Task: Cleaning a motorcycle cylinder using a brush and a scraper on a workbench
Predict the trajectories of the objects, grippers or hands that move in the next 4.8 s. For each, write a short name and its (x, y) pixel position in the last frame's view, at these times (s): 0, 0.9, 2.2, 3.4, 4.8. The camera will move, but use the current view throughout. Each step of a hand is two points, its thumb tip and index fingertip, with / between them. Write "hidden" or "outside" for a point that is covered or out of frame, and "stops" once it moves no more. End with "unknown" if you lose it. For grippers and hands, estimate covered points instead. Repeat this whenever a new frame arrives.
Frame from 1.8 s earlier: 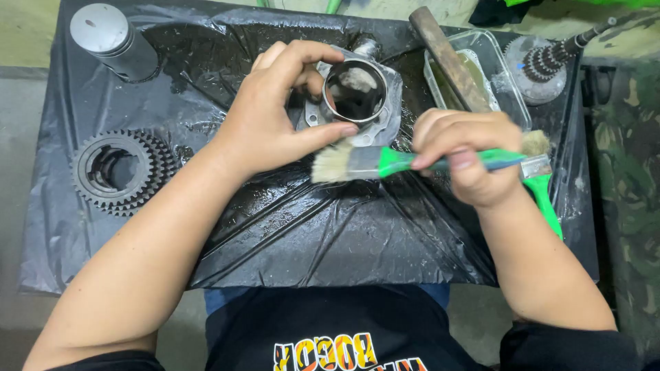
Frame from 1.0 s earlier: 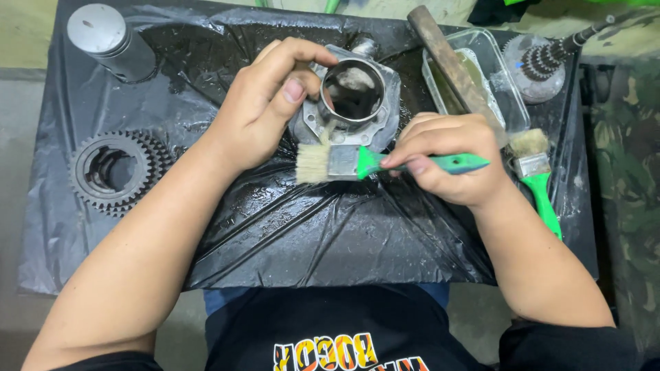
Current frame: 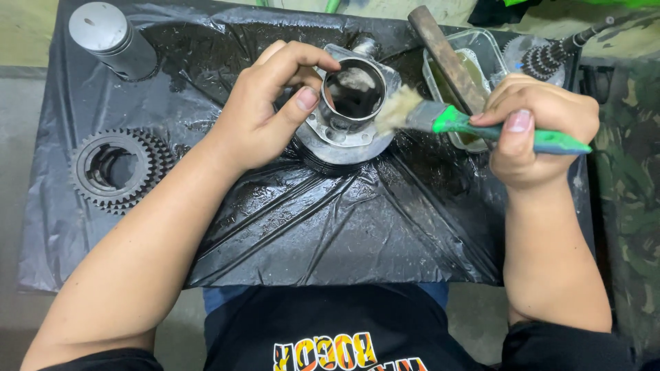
green-handled paintbrush: (466, 125) (442, 157) (460, 149) (464, 137) (465, 151)
left hand: (312, 93)/(334, 66) (329, 99)/(334, 64) (333, 102)/(336, 67) stops
right hand: (515, 104)/(479, 121) (478, 156)/(450, 165) (502, 140)/(466, 151) (513, 131)/(474, 140) (503, 146)/(473, 155)

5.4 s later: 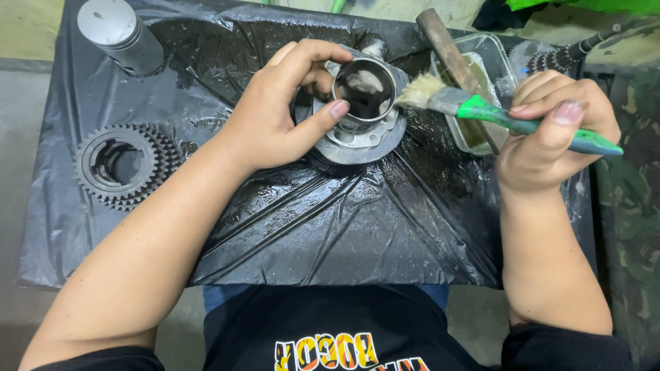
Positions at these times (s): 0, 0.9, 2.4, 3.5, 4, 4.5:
green-handled paintbrush: (495, 114) (474, 126) (475, 119) (501, 109) (484, 116) (478, 121)
right hand: (567, 96)/(523, 115) (516, 122)/(490, 129) (532, 118)/(497, 107) (574, 83)/(528, 104) (536, 97)/(502, 113) (528, 107)/(486, 126)

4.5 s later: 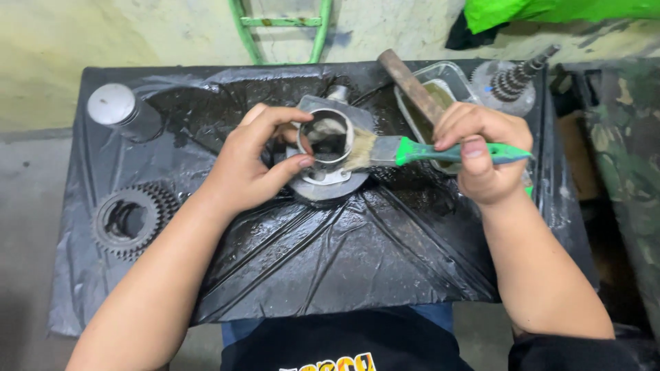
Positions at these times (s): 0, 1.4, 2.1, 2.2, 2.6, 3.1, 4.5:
green-handled paintbrush: (428, 151) (431, 159) (407, 189) (391, 196) (418, 177) (418, 184) (420, 160)
right hand: (464, 138)/(440, 154) (467, 130)/(447, 147) (445, 171)/(424, 181) (421, 178)/(405, 191) (457, 152)/(433, 168) (453, 167)/(432, 176) (464, 124)/(436, 148)

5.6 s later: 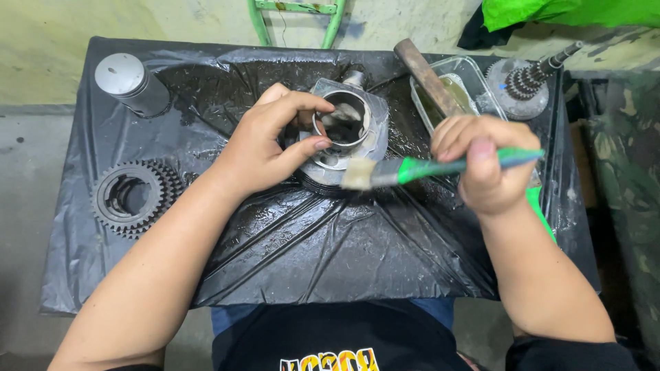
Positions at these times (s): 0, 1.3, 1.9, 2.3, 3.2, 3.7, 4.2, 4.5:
green-handled paintbrush: (431, 168) (458, 133) (456, 142) (454, 145) (431, 168) (424, 182) (443, 166) (451, 151)
right hand: (473, 135)/(447, 159) (503, 104)/(474, 127) (501, 120)/(472, 141) (498, 117)/(469, 137) (472, 138)/(446, 162) (458, 164)/(437, 179) (482, 150)/(457, 163) (496, 135)/(468, 148)

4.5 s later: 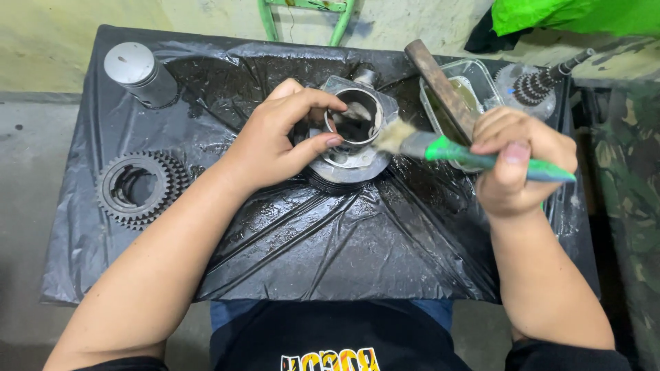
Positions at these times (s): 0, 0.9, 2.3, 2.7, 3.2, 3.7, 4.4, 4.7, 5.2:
green-handled paintbrush: (462, 154) (407, 178) (430, 166) (445, 170) (451, 110) (424, 117) (468, 121) (408, 113) (446, 101)
left hand: (340, 140)/(342, 109) (338, 141)/(340, 114) (338, 145)/(343, 94) (339, 148)/(341, 98) (322, 120)/(329, 92) (305, 96)/(315, 84) (312, 100)/(320, 90) (306, 95)/(318, 92) (309, 95)/(317, 90)
right hand: (510, 140)/(479, 152) (436, 170)/(414, 175) (464, 144)/(438, 159) (489, 143)/(455, 159) (491, 92)/(466, 104) (448, 113)/(438, 120) (509, 98)/(477, 117) (425, 138)/(416, 115) (478, 122)/(454, 104)

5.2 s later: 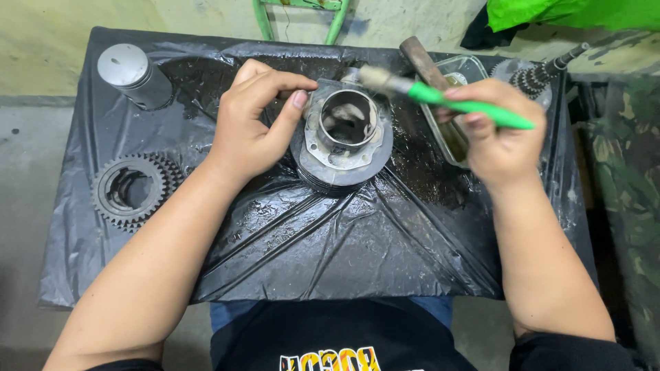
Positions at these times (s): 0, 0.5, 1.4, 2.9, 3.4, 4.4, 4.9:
green-handled paintbrush: (441, 98) (471, 108) (420, 167) (381, 213) (382, 189) (386, 181) (423, 166)
left hand: (303, 94)/(312, 88) (301, 94)/(312, 88) (301, 95)/(312, 90) (298, 92)/(310, 88) (301, 95)/(311, 91) (302, 93)/(312, 92) (313, 115)/(321, 93)
right hand: (473, 118)/(449, 101) (522, 78)/(485, 97) (442, 141)/(426, 157) (394, 245)/(383, 221) (391, 212)/(382, 191) (403, 197)/(388, 183) (460, 154)/(432, 158)

